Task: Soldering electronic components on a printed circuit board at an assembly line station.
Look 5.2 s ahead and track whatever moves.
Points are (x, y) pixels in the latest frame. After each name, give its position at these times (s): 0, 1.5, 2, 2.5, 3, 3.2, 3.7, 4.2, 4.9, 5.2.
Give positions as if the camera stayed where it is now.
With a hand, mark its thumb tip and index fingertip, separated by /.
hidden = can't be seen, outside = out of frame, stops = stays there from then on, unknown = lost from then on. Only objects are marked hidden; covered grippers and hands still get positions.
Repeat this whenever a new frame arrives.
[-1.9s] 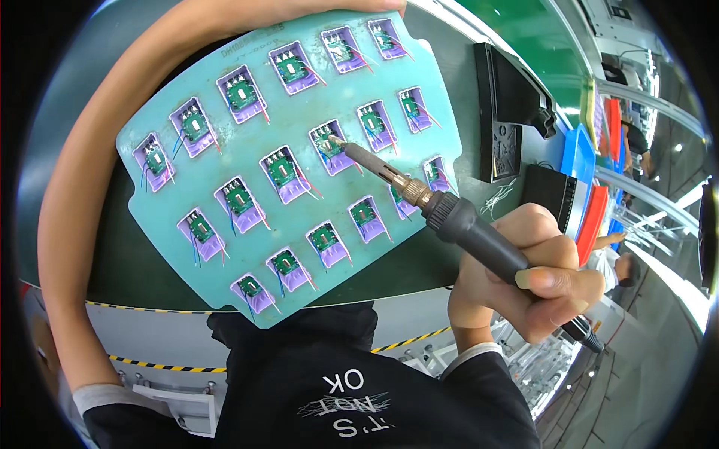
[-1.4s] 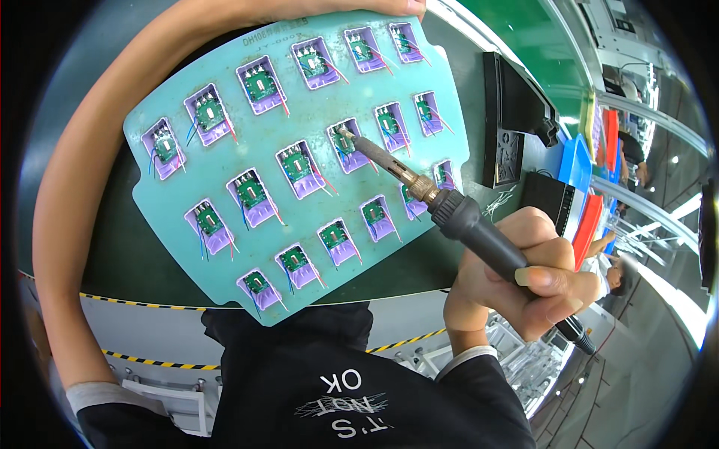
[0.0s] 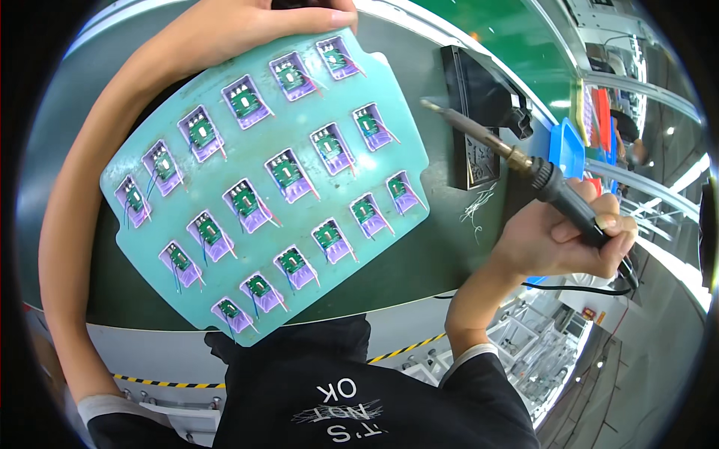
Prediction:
soldering iron: (545, 180) (597, 201) (568, 194) (567, 169) (576, 176) (579, 173) (576, 163) (494, 118) (453, 99) (454, 99)
teal cover plate with cutouts: (270, 185) (259, 199) (281, 198) (289, 172) (275, 180) (276, 177) (275, 178) (273, 181) (269, 174) (268, 174)
left hand: (347, 22)/(346, 23) (318, 42)/(324, 48) (347, 43)/(338, 52) (327, 41)/(328, 50) (331, 46)/(329, 53) (335, 44)/(330, 51) (340, 40)/(339, 43) (339, 38)/(334, 41) stops
right hand: (634, 244)/(600, 228) (637, 268)/(606, 250) (619, 245)/(593, 235) (627, 221)/(596, 212) (624, 219)/(593, 224) (624, 217)/(594, 220) (625, 204)/(595, 208) (615, 151)/(568, 143) (572, 121)/(526, 125) (574, 120)/(527, 123)

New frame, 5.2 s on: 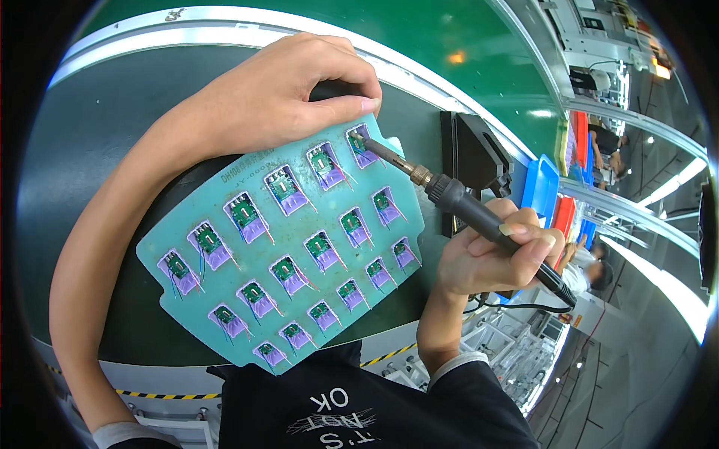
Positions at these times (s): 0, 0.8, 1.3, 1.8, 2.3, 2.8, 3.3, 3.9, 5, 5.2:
soldering iron: (461, 202) (557, 231) (554, 269) (548, 290) (542, 275) (530, 255) (528, 243) (520, 235) (516, 224) (518, 222)
teal cover plate with cutouts: (290, 249) (309, 244) (280, 224) (258, 204) (265, 194) (259, 177) (259, 176) (258, 182) stops
yellow tray of purple circuit modules: hidden hidden hidden hidden hidden (280, 231) (278, 233) (282, 241) stops
left hand: (360, 108)/(351, 104) (363, 106)/(349, 103) (336, 93)/(330, 96) (323, 82)/(312, 84) (337, 77)/(328, 77) (325, 69)/(319, 77) (327, 67)/(321, 74) stops
right hand: (553, 242)/(515, 234) (601, 282)/(577, 266) (554, 263)/(539, 264) (553, 276)/(538, 274) (544, 253)/(529, 255) (529, 224)/(517, 223) (524, 212)/(513, 211) (511, 198)/(504, 201) (509, 190)/(499, 188) (506, 190)/(497, 188)

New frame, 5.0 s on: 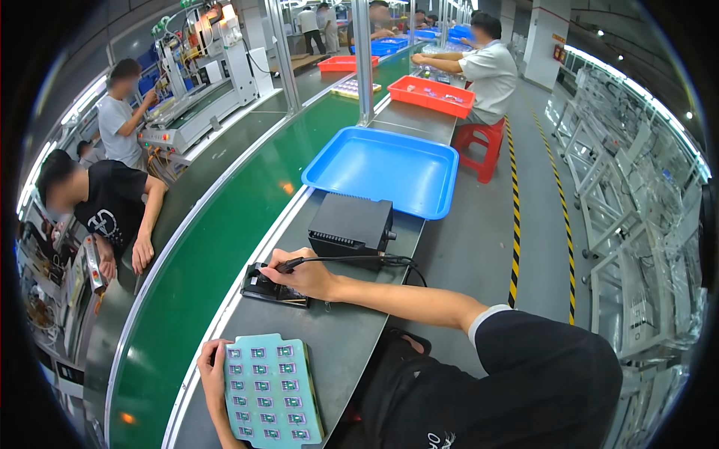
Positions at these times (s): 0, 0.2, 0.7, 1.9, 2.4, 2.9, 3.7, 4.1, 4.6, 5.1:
soldering iron: (285, 267) (282, 268) (287, 269) (257, 229) stops
left hand: (222, 346)/(228, 348) (221, 347)/(227, 348) (223, 351)/(227, 352) outside/(260, 438) outside/(276, 440) (289, 448)/(299, 437) (269, 446)/(274, 424) (273, 442)/(277, 425) (278, 437)/(276, 426) (257, 442)/(247, 422)
right hand: (265, 273)/(275, 272) (263, 278)/(273, 274) (276, 277)/(276, 272) (296, 343)/(281, 315) (307, 337)/(292, 311) (283, 328)/(266, 313) (281, 318)/(265, 308) unknown

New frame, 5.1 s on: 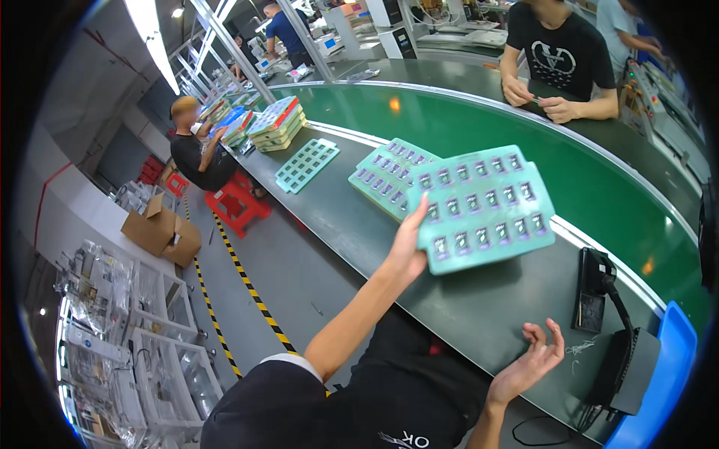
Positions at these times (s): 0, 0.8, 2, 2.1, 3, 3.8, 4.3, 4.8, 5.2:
teal cover plate with cutouts: (481, 208) (562, 161) (577, 172) (578, 169) (596, 184) (469, 82) (282, 141) (269, 168) (296, 167)
yellow tray of purple circuit modules: hidden (566, 196) (589, 212) (591, 209) (604, 228) (614, 203) stops
left hand: (427, 196)/(443, 192) (550, 160)/(565, 155) (561, 178)/(569, 189) (564, 178)/(572, 189) (586, 189)/(588, 185) (388, 92)/(410, 85) (232, 184)/(245, 168) (226, 179)/(238, 175) (263, 175)/(264, 186)
right hand: (545, 348)/(558, 325) (465, 436)/(500, 412) (479, 389)/(498, 367) (484, 387)/(502, 366) (473, 383)/(491, 370) (452, 367)/(460, 355) (454, 353)/(464, 342) (461, 363)/(462, 355) (468, 367)/(468, 358)

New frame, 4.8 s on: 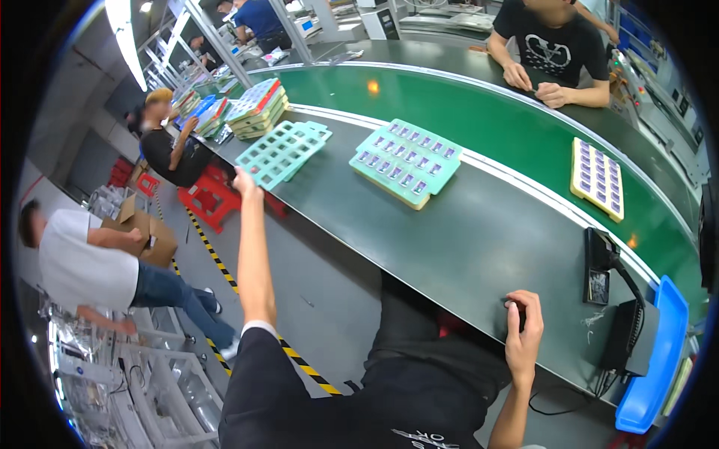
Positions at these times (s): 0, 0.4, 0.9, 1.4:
teal cover plate with cutouts: (281, 153) (305, 151) (302, 149) (301, 146)
left hand: (235, 166)/(248, 162) (271, 160)/(271, 172) (275, 165)/(275, 178) (271, 167)/(272, 177)

